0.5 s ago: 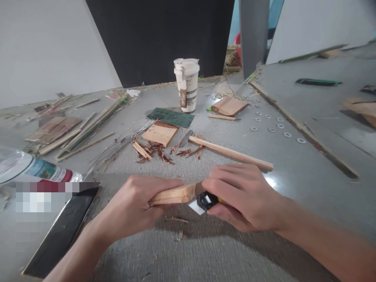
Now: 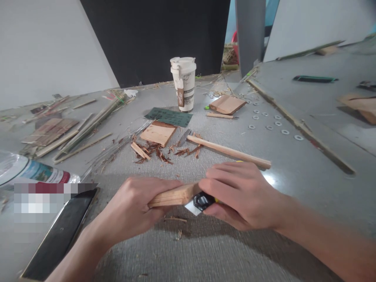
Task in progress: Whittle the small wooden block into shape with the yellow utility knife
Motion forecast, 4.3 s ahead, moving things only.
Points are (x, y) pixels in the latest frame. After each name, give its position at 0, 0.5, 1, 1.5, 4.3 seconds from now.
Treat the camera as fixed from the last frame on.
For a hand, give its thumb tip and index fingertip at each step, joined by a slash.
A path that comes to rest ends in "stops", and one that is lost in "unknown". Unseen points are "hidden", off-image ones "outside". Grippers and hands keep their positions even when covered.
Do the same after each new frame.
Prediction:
small wooden block: (174, 196) (175, 197) (175, 197) (174, 187) (166, 196)
yellow and black utility knife: (210, 200) (210, 201) (211, 198) (221, 172) (201, 190)
left hand: (169, 198)/(187, 186) (173, 199)/(187, 188) (174, 198)/(187, 189) (172, 193)/(171, 192) (171, 200)/(156, 208)
right hand: (204, 214)/(207, 197) (205, 217)/(208, 198) (205, 214)/(209, 199) (213, 174)/(216, 172) (194, 197)/(201, 197)

